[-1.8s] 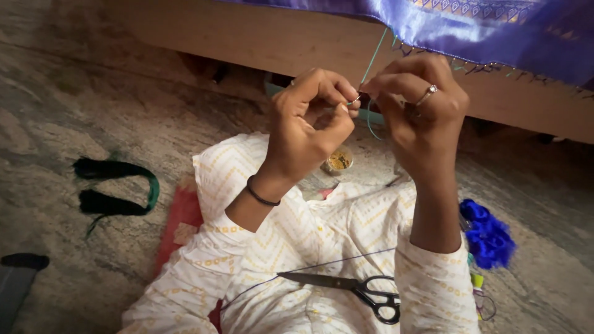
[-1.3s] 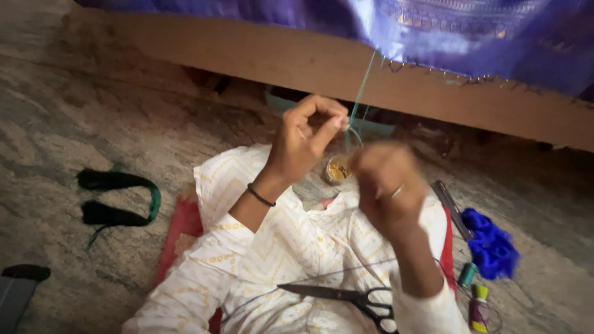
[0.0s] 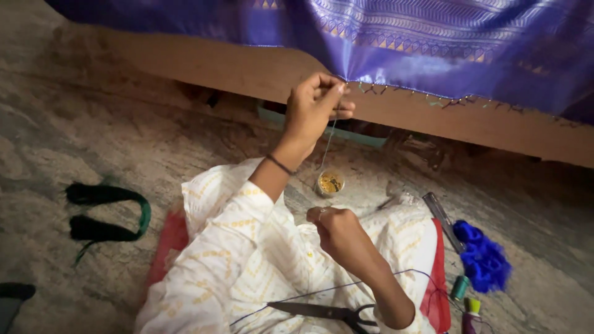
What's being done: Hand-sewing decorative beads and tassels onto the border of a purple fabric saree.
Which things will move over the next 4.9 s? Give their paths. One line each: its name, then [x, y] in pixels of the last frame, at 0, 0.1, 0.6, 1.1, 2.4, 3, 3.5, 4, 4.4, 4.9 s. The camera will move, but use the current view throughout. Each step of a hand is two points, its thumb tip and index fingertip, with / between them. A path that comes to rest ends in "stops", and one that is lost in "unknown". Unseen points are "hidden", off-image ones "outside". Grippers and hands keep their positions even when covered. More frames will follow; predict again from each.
needle with teal thread: [329, 141] [325, 150] [336, 102] [355, 88] [381, 90] [342, 97] [343, 97] [370, 91] [347, 83] [345, 79]
purple saree: [371, 39] [375, 36] [369, 33] [366, 35] [373, 30] [359, 38] [358, 40] [368, 33] [365, 32] [352, 28]
left hand: [341, 88]/[343, 90] [344, 86]/[344, 89] [330, 99]/[331, 100] [344, 83]/[342, 101] [376, 80]/[376, 87] [334, 97]/[332, 96] [335, 96]/[328, 103] [370, 55]/[357, 95] [341, 51]/[341, 92] [337, 55]/[336, 89]
right hand: [324, 222]/[311, 213] [329, 215]/[317, 207] [348, 96]/[343, 92] [366, 98]/[367, 91] [385, 83]/[399, 74] [364, 104]/[359, 102] [367, 100]/[358, 103] [362, 110]/[360, 91] [364, 87]/[375, 77] [356, 83]/[362, 80]

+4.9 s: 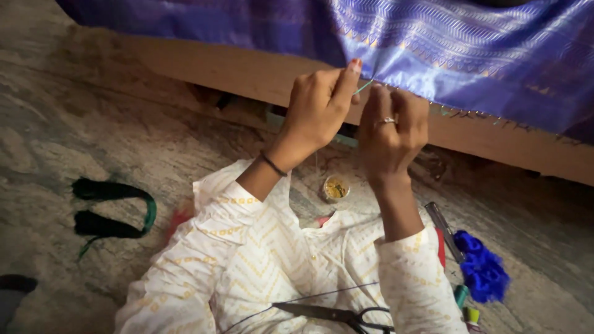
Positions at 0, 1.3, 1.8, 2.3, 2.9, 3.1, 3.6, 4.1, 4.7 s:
needle with teal thread: [363, 87] [375, 87] [379, 91] [389, 93] [388, 98] [379, 95] [360, 109] stops
purple saree: [371, 39] [388, 37] [398, 44] [399, 43] [386, 41] [384, 43] [377, 50] [374, 53] [375, 58]
left hand: [358, 64]/[353, 96] [373, 60]/[366, 92] [381, 48]/[373, 88] [388, 81]/[385, 91] [380, 92]/[379, 91] [376, 88]/[376, 87] [350, 108]/[350, 107] [357, 111]/[354, 114] [352, 111]/[348, 114]
right hand: [372, 92]/[380, 89] [378, 92]/[387, 86] [387, 103]/[387, 96] [394, 96]/[396, 94] [398, 102]/[402, 100] [381, 103]/[387, 97] [374, 112]/[377, 110] [380, 104]/[376, 108] [370, 108]/[371, 110]

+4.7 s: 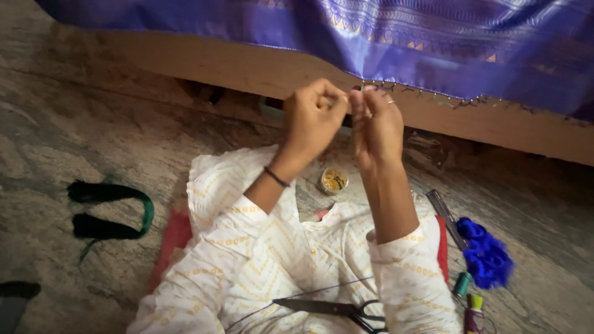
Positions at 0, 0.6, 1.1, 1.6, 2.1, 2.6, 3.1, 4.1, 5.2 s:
black-handled scissors: [341, 309] [341, 309] [349, 309] [377, 318] [458, 213] [439, 156] [437, 180] [338, 317] [329, 318]
needle with teal thread: [356, 95] [334, 124] [322, 134] [329, 129] [320, 138] [343, 88] [316, 136] [331, 133] [336, 138]
purple saree: [369, 39] [381, 39] [379, 42] [385, 39] [378, 40] [378, 40] [378, 40] [382, 46] [379, 47]
left hand: [348, 96]/[344, 100] [359, 72]/[359, 77] [349, 81]/[350, 85] [354, 77]/[354, 82] [346, 88]/[348, 89] [344, 87]/[347, 89] [336, 86]/[335, 88] [362, 71]/[357, 77] [364, 79]/[358, 88]
right hand: [367, 92]/[367, 94] [361, 313]/[360, 306] [372, 324]/[361, 303] [397, 321]/[392, 317] [436, 240]/[453, 239] [420, 190]/[449, 187] [423, 213]/[439, 206] outside/[361, 327] outside/[360, 329]

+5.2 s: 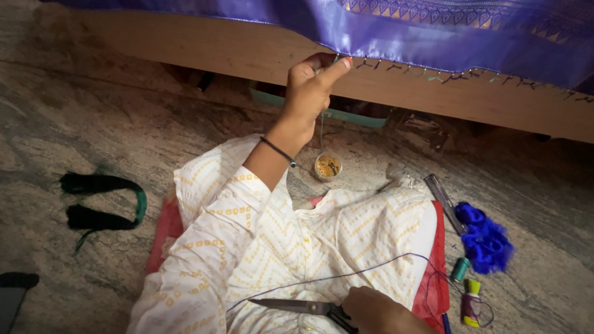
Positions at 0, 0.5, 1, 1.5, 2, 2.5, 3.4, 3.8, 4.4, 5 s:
needle with teal thread: [322, 125] [331, 126] [333, 127] [336, 126] [335, 132] [345, 129] [352, 128] [354, 133] [352, 138] [367, 142]
purple saree: [364, 28] [364, 24] [365, 25] [361, 25] [362, 27] [366, 28] [367, 26] [369, 28] [369, 18] [371, 17]
left hand: [348, 62]/[343, 72] [364, 64]/[354, 77] [358, 65]/[353, 76] [373, 67]/[360, 80] [373, 65]/[362, 67] [370, 64]/[354, 76] [382, 67]/[373, 76] [384, 73]/[370, 83] [383, 68]/[374, 76] [388, 69]/[384, 67]

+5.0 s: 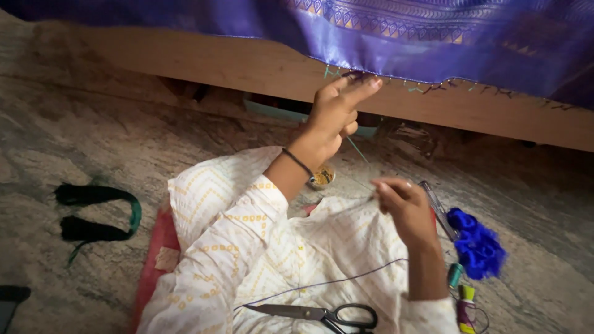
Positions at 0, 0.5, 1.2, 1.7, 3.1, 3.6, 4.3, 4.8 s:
needle with teal thread: [359, 153] [395, 169] [393, 187] [383, 187] [372, 161] [342, 139] [341, 143] [351, 122]
purple saree: [357, 35] [364, 40] [416, 58] stops
left hand: [376, 83]/[372, 81] [384, 84]/[370, 88] [317, 150]/[315, 152] [321, 169]/[321, 166] [347, 149]/[346, 151] [331, 130]/[345, 135] [334, 136]/[345, 137] [335, 123]/[336, 122]
right hand: [382, 186]/[375, 182] [465, 236]/[459, 232] [466, 197]/[472, 201] [423, 186]/[425, 189] [387, 171]/[390, 167] [346, 151]/[349, 146] [342, 148]/[345, 144] [384, 122]/[384, 119]

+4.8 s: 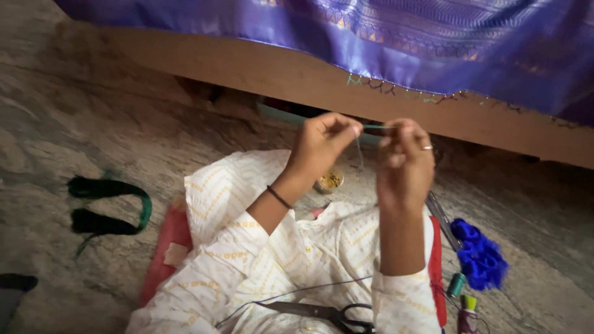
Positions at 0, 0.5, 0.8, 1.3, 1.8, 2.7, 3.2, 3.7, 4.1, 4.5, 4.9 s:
needle with teal thread: [369, 128] [329, 132] [329, 118] [334, 117] [333, 118] [330, 117] [332, 116] [349, 94] [331, 125] [336, 142] [340, 147]
purple saree: [381, 39] [366, 33] [364, 36] [361, 38] [358, 40] [359, 42] [358, 42] [359, 40] [361, 45] stops
left hand: [354, 128]/[355, 127] [341, 74]/[332, 81] [337, 78]/[334, 87] [338, 77]/[339, 91] [338, 78]/[340, 91] [341, 76]/[342, 89] [342, 80]/[342, 90] [344, 85]/[348, 89] [325, 106]/[330, 106] [337, 104]/[344, 103] [341, 95]/[349, 95]
right hand: [403, 130]/[403, 126] [361, 113]/[363, 104] [346, 97]/[350, 91] [347, 99]/[352, 94] [347, 98]/[350, 91] [347, 96]/[349, 92] [349, 96]/[352, 92] [352, 81]/[359, 72] [326, 169]/[323, 166] [318, 226]/[318, 227] [323, 259]/[319, 257]

